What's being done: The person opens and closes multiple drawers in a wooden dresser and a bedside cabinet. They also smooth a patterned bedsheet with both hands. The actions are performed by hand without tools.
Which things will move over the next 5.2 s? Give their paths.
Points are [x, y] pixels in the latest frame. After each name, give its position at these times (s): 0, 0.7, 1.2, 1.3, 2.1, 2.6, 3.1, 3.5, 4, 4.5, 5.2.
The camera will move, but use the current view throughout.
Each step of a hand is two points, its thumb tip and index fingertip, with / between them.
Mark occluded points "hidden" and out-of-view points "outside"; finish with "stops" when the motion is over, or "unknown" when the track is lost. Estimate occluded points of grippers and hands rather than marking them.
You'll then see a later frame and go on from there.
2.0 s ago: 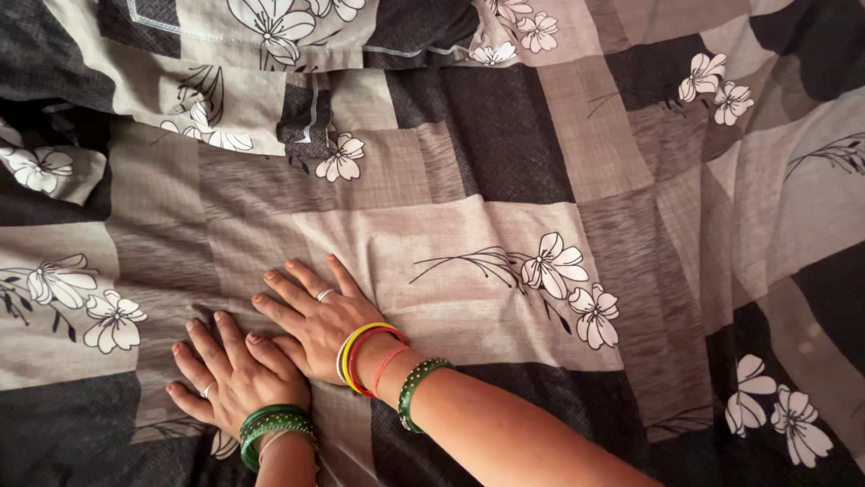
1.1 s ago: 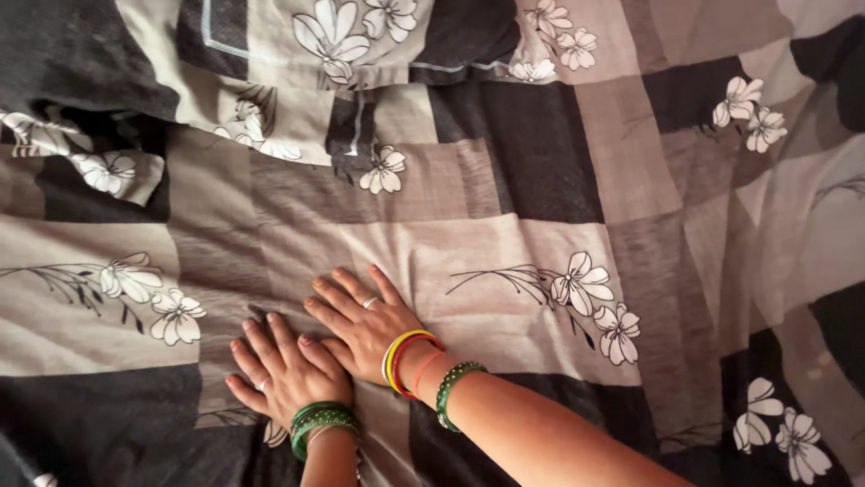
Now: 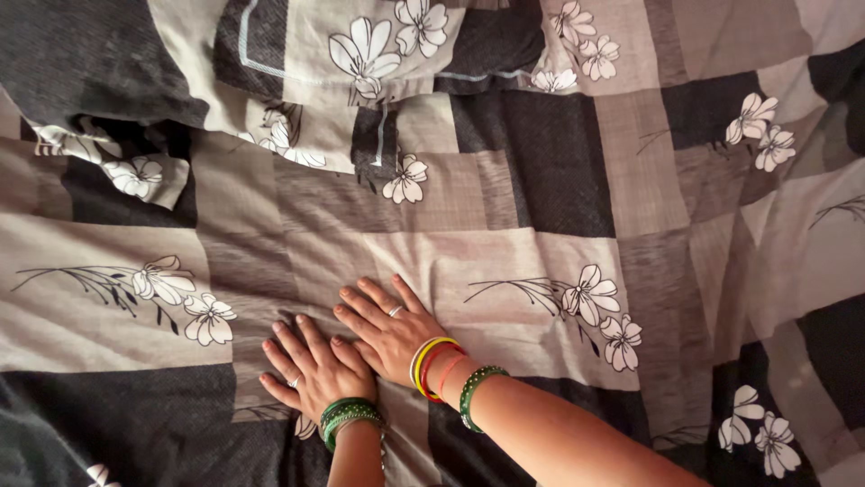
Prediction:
left hand: [337, 336]/[298, 315] [347, 337]/[312, 311] [462, 327]/[444, 319] [488, 338]/[467, 333] outside outside unknown
right hand: [354, 346]/[339, 305] [451, 404]/[433, 354] [579, 404]/[571, 345] [604, 431]/[599, 365] outside unknown

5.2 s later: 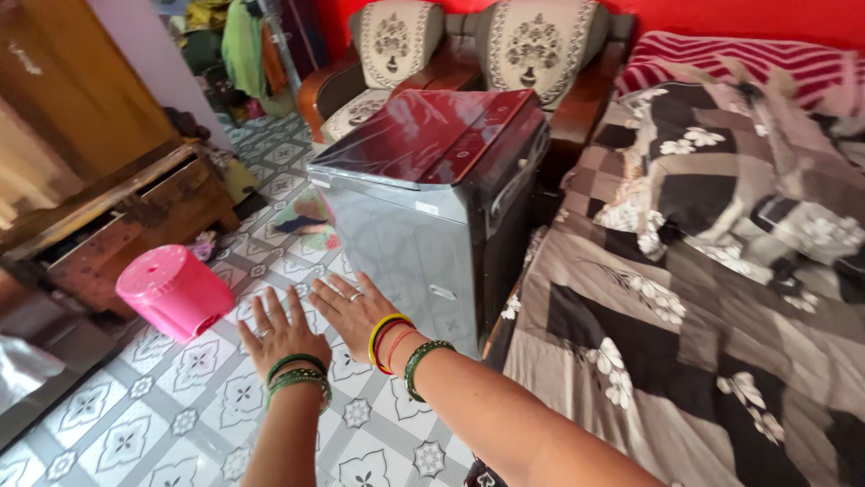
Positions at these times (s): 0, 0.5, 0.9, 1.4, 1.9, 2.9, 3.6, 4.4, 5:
pink plastic stool: [173, 291] [173, 291] [173, 291] [173, 291] [173, 291] [173, 291] [173, 291] [155, 289] [65, 312]
left hand: [306, 333]/[286, 287] [247, 341]/[226, 297] [134, 349]/[119, 306] [121, 272]/[91, 245] [125, 243]/[102, 219] [75, 214]/[65, 197] [90, 192]/[86, 183] [163, 254]/[158, 255] [101, 250]/[79, 247]
right hand: [353, 334]/[312, 294] [288, 328]/[244, 294] [182, 328]/[138, 299] [145, 272]/[107, 251] [134, 240]/[110, 219] [96, 209]/[72, 194] [102, 191]/[90, 179] [164, 264]/[177, 255] [98, 237]/[86, 230]

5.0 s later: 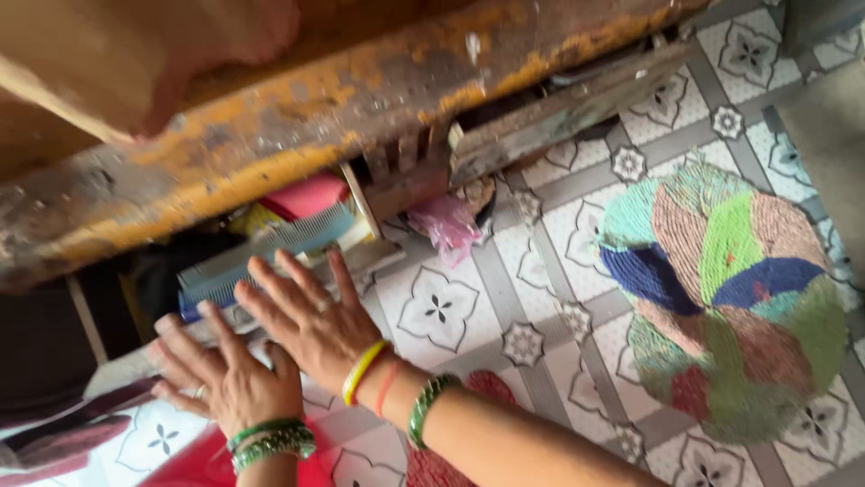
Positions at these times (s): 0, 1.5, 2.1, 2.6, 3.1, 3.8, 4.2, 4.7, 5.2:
wooden drawer with yellow lining: [230, 277] [266, 332] [277, 322] [279, 319] [275, 321] [264, 320] [264, 320] [264, 320] [275, 315]
black cloth pouch: [155, 277] [155, 277] [263, 316] [284, 320] [284, 320] [263, 323] [283, 318] [206, 364] [206, 364]
small green bottle: hidden [209, 265] [209, 265] [194, 266] [233, 229] stops
small white bottle: hidden [260, 256] [260, 256] [260, 256] [293, 210] stops
dark folded eyeglasses: hidden [132, 312] [132, 312] [132, 312] [140, 314] [193, 277] stops
large light blue comb: [268, 254] [268, 254] [268, 254] [268, 254] [268, 254] [319, 335] [330, 331] [316, 329] [316, 329]
left hand: [271, 340]/[206, 304] [312, 425]/[280, 372] [315, 305]/[222, 296] [258, 258]/[170, 268] [232, 308]/[169, 314] [261, 351]/[242, 346] [273, 340]/[280, 297] [270, 360]/[205, 334] [290, 379]/[304, 371]
right hand: [278, 334]/[247, 289] [330, 402]/[324, 392] [325, 423]/[334, 394] [324, 430]/[336, 392] [322, 433]/[335, 396] [328, 432]/[329, 392] [326, 429]/[327, 389] [342, 414]/[327, 380] [353, 385]/[335, 374]

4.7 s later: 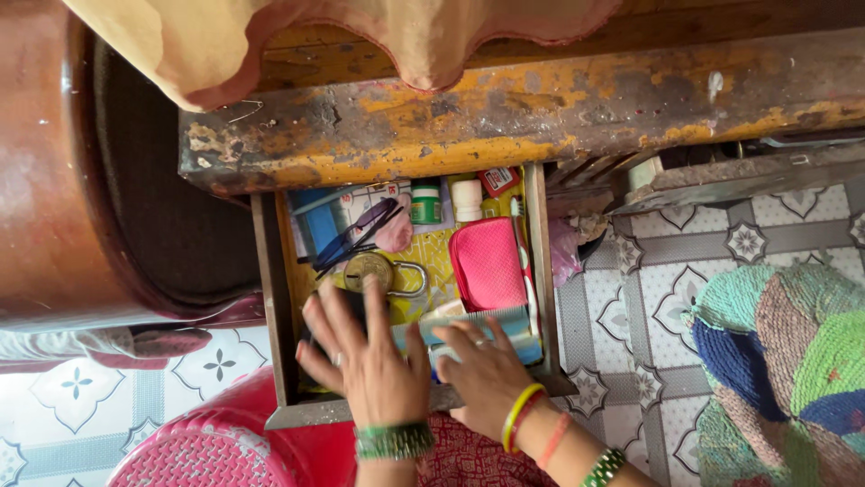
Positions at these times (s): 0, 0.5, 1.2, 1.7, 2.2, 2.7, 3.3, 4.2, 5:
wooden drawer with yellow lining: [408, 291] [415, 293] [389, 210] [367, 213] [382, 206] [398, 206] [400, 257] [392, 262] [398, 219]
left hand: [404, 335]/[362, 292] [404, 359]/[414, 354] [380, 244]/[290, 227] [362, 229]/[250, 236] [285, 207]/[220, 216] [405, 231]/[342, 173] [436, 319]/[414, 292] [402, 339]/[390, 307] [378, 227]/[367, 167]
right hand: [455, 413]/[449, 373] [482, 389]/[468, 371] [444, 218]/[426, 160] [426, 213]/[425, 163] [454, 226]/[467, 168] [477, 218]/[468, 174] [458, 297]/[447, 281] [421, 311]/[427, 307] [402, 226]/[390, 150]

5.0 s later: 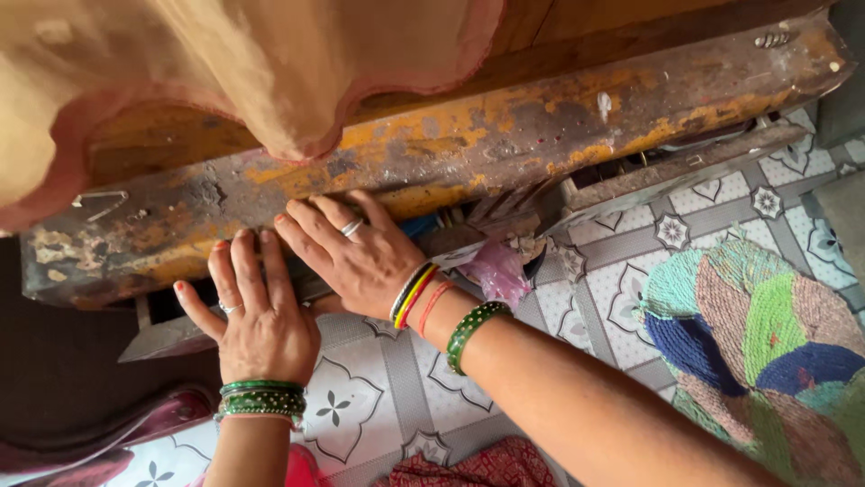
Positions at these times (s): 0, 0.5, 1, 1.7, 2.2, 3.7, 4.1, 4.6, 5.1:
wooden drawer with yellow lining: [308, 291] [307, 287] [288, 303] [282, 294] [292, 295] stops
wooden drawer with chocolate tin and scissors: [679, 173] [679, 173] [679, 173] [679, 173] [679, 173] [656, 169] [652, 177] [676, 167] [659, 181]
left hand: [289, 302]/[264, 239] [285, 292]/[261, 230] [245, 304]/[229, 234] [244, 301]/[228, 237] [239, 287]/[222, 226] [604, 214]/[633, 153] [614, 185]/[608, 173] [630, 188]/[619, 164] [613, 193]/[604, 181]
right hand: [314, 296]/[282, 219] [300, 296]/[280, 220] [283, 309]/[277, 210] [278, 299]/[280, 211] [322, 295]/[298, 215] [623, 209]/[645, 199] [613, 213]/[628, 206] [649, 196]/[644, 166] [632, 198]/[638, 170]

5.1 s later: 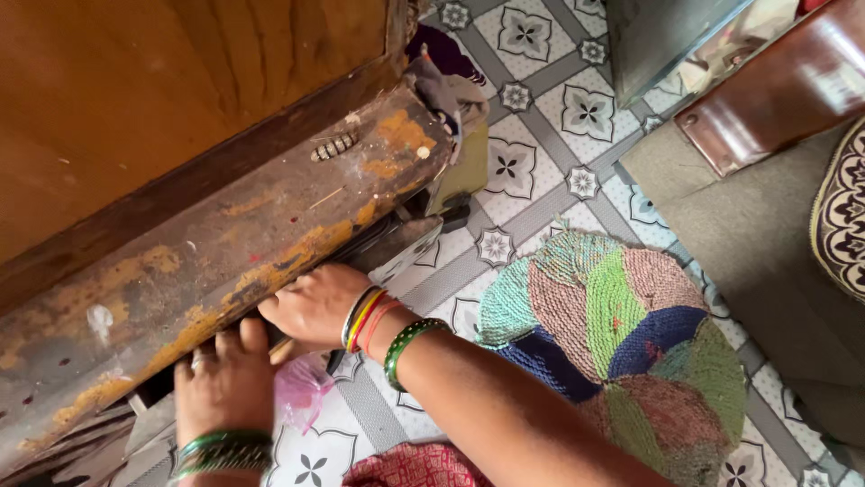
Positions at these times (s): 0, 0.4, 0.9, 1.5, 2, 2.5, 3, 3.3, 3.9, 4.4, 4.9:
wooden drawer with chocolate tin and scissors: [304, 318] [297, 320] [303, 321] [291, 327] [282, 332] [299, 329] [293, 340] [295, 338] [308, 363] [330, 378] [341, 385]
left hand: [256, 348]/[240, 338] [285, 363]/[259, 326] [286, 373]/[258, 364] [282, 369]/[260, 352] [240, 401]/[205, 375] [272, 414]/[223, 399] [338, 356]/[279, 359] [346, 372]/[291, 371] [340, 407]/[327, 414] [393, 468]/[365, 449] outside/[374, 442]
right hand: [269, 356]/[286, 306] [281, 320]/[288, 307] [294, 333]/[298, 325] [285, 362]/[298, 319] [224, 379]/[227, 371] [245, 392]/[235, 381] [374, 318]/[364, 276] [366, 356]/[380, 302] [337, 397]/[329, 387] [378, 456]/[380, 445] [393, 472]/[401, 463]

